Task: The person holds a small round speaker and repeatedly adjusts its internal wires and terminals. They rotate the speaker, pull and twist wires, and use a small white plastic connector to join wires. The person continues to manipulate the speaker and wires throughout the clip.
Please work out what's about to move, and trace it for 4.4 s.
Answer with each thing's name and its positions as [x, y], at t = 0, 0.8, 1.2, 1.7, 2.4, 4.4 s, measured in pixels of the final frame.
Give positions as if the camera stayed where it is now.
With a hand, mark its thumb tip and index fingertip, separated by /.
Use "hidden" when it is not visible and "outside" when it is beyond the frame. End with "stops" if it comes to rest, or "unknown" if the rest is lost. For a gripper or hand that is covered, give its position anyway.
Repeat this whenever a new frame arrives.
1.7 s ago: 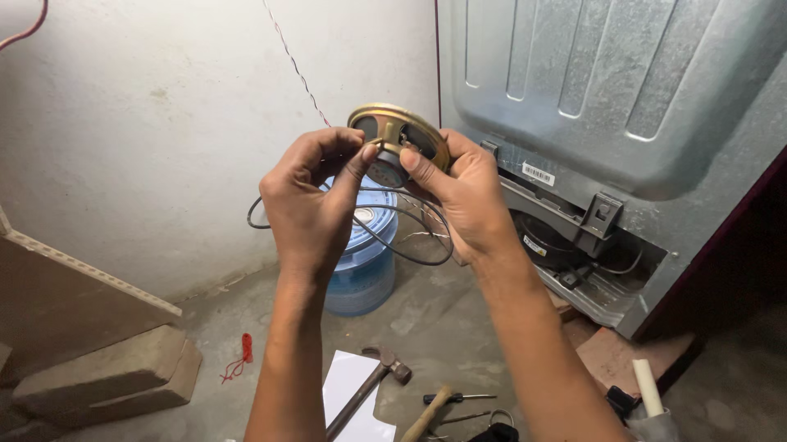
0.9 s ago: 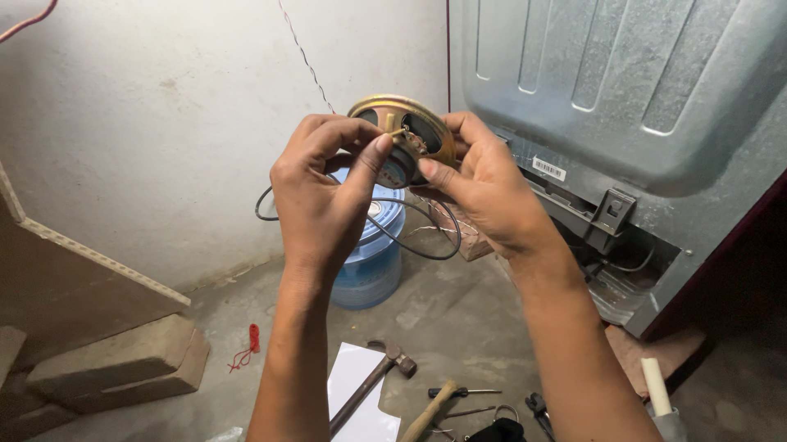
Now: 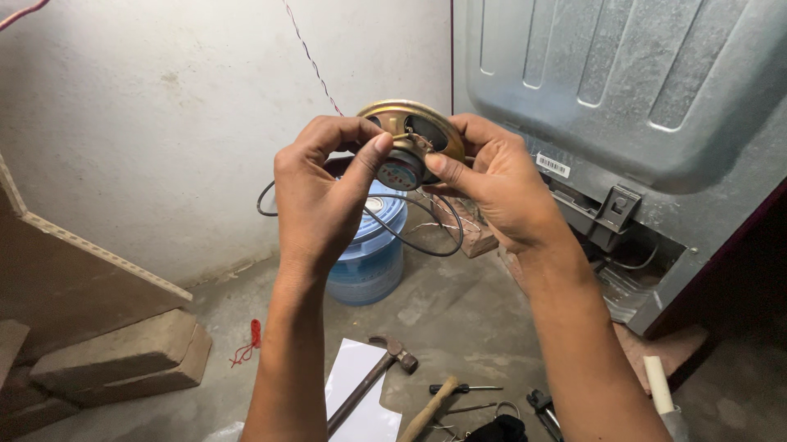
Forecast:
small round speaker: [409, 142] [410, 156] [408, 161] [418, 141] [419, 140] hidden
small thin tan stick: [400, 136] [398, 150] [381, 156] hidden hidden hidden
left hand: [387, 137]/[381, 134] [383, 147]/[387, 141] [363, 125]/[380, 146] [391, 145]/[392, 128] [392, 147]/[394, 133] [418, 201]/[405, 210]
right hand: [430, 161]/[423, 136] [420, 171]/[410, 138] [418, 175]/[406, 142] [441, 147]/[431, 118] [443, 147]/[433, 119] unknown

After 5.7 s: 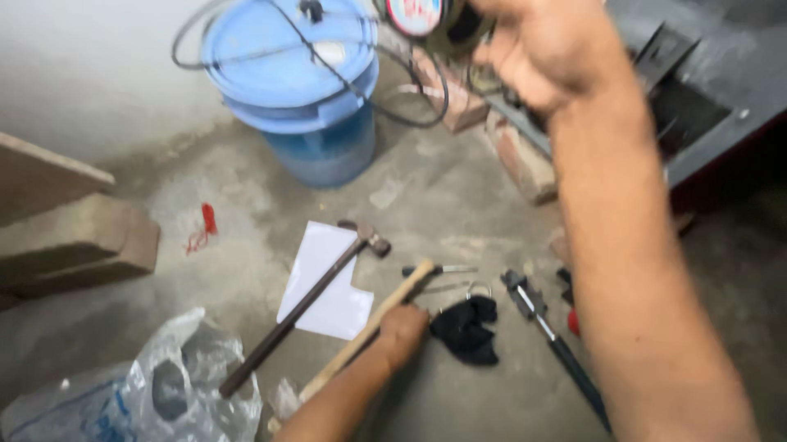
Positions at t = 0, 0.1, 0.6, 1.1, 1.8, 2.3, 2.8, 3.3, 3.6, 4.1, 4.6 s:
small round speaker: [437, 18] outside outside outside outside outside outside outside outside outside outside
left hand: [418, 319]/[418, 326] [414, 325]/[417, 327] [416, 270]/[420, 258] outside outside outside outside outside outside outside outside

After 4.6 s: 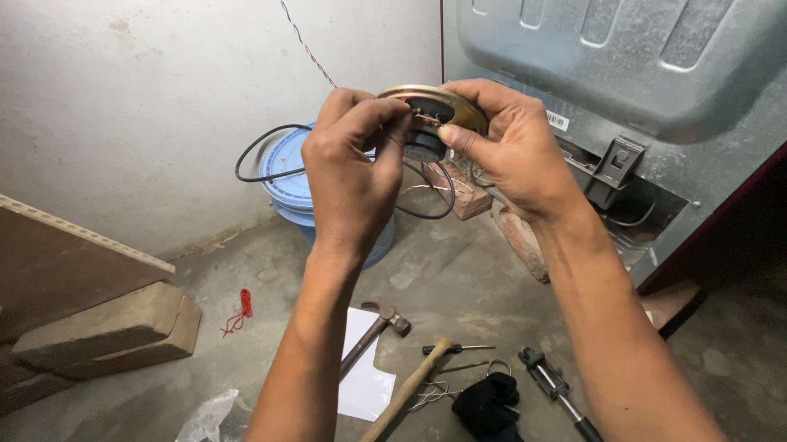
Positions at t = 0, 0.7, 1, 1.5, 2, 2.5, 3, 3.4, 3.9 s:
right hand: [439, 136]/[433, 97] [442, 135]/[436, 98] [445, 135]/[436, 98] [446, 135]/[440, 98] [460, 134]/[450, 97] [450, 137]/[441, 103] [456, 132]/[444, 97] [452, 130]/[443, 97] [448, 135]/[436, 104]

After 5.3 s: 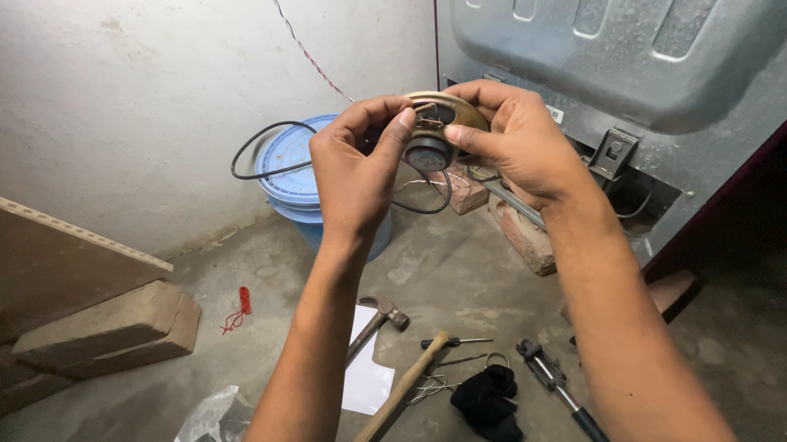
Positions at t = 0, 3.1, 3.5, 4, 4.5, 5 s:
small round speaker: [437, 129] hidden [488, 149] [466, 128] [455, 130] [468, 132]
metal hose clamp: [497, 363] [497, 363] [495, 377] [439, 197] [421, 170] [448, 200]
black cloth: [486, 401] [470, 412] [468, 420] stops
left hand: [407, 114]/[408, 103] [456, 371]/[463, 360] [464, 398]/[466, 390] [442, 211]/[432, 212] [421, 180]/[413, 182] [427, 189]/[421, 183]
right hand: [447, 134]/[438, 105] [506, 178]/[505, 161] [513, 141]/[508, 127] [494, 122]/[493, 102] [478, 123]/[484, 84] [484, 129]/[467, 119]

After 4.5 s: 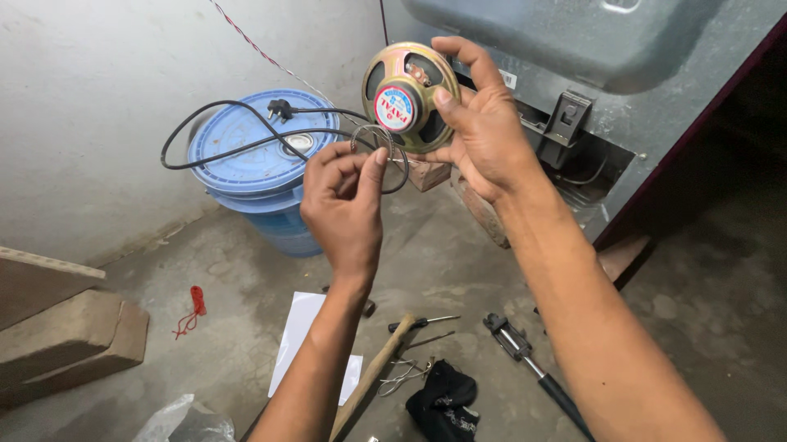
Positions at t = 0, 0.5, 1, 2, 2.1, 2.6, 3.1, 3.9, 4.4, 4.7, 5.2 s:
small round speaker: [411, 98] [427, 100] [389, 104] [394, 129] [397, 132] [401, 138] [409, 131] [414, 131] [409, 136] [411, 136] [404, 117]
metal hose clamp: [373, 144] [406, 176] [389, 125] [390, 148] [392, 150] [393, 146] [399, 130] [411, 130] [406, 136] [409, 135] [403, 120]
left hand: [378, 156]/[369, 158] [383, 164]/[375, 158] [372, 123]/[364, 123] [362, 123]/[359, 113] [362, 125]/[360, 113] [364, 130]/[363, 110] [370, 129]/[365, 108] [376, 130]/[376, 108] [368, 129]/[370, 106] [372, 131]/[371, 103] [418, 157]/[408, 130]
right hand: [435, 89]/[440, 45] [444, 97]/[424, 86] [396, 140]/[381, 93] [405, 149]/[384, 104] [407, 152]/[385, 106] [413, 140]/[392, 100] [410, 132]/[395, 87] [423, 130]/[406, 84] [424, 136]/[403, 86] [438, 95]/[407, 83] [424, 97]/[408, 70]

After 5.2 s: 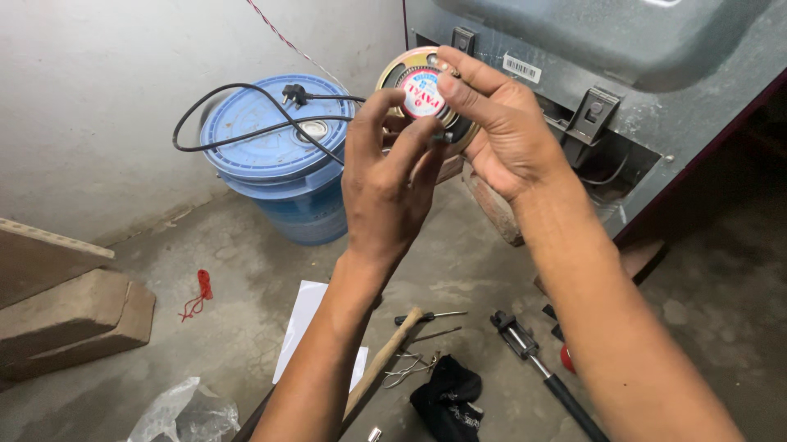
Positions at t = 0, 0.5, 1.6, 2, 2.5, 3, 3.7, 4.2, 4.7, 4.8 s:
small round speaker: [428, 102] [426, 110] [431, 118] [437, 117] [435, 113] [441, 115] [441, 87] [450, 92] [447, 110] [452, 108]
metal hose clamp: [427, 104] [421, 110] [426, 116] [431, 118] [428, 122] [428, 127] [419, 101] [424, 111] [425, 125] [431, 123]
left hand: [440, 144]/[433, 115] [431, 151]/[421, 117] [440, 149]/[386, 53] [442, 153]/[402, 59] [455, 146]/[406, 96] [435, 161]/[416, 92] [442, 119]/[391, 74] [460, 133]/[392, 71] [452, 144]/[410, 77] [456, 148]/[410, 72]
right hand: [451, 81]/[433, 53] [444, 89]/[437, 60] [446, 85]/[429, 65] [457, 90]/[431, 78] [447, 86]/[431, 65] [442, 106]/[428, 61] [459, 65]/[431, 56] [456, 101]/[436, 62] [458, 93]/[419, 90] [461, 88]/[424, 76]

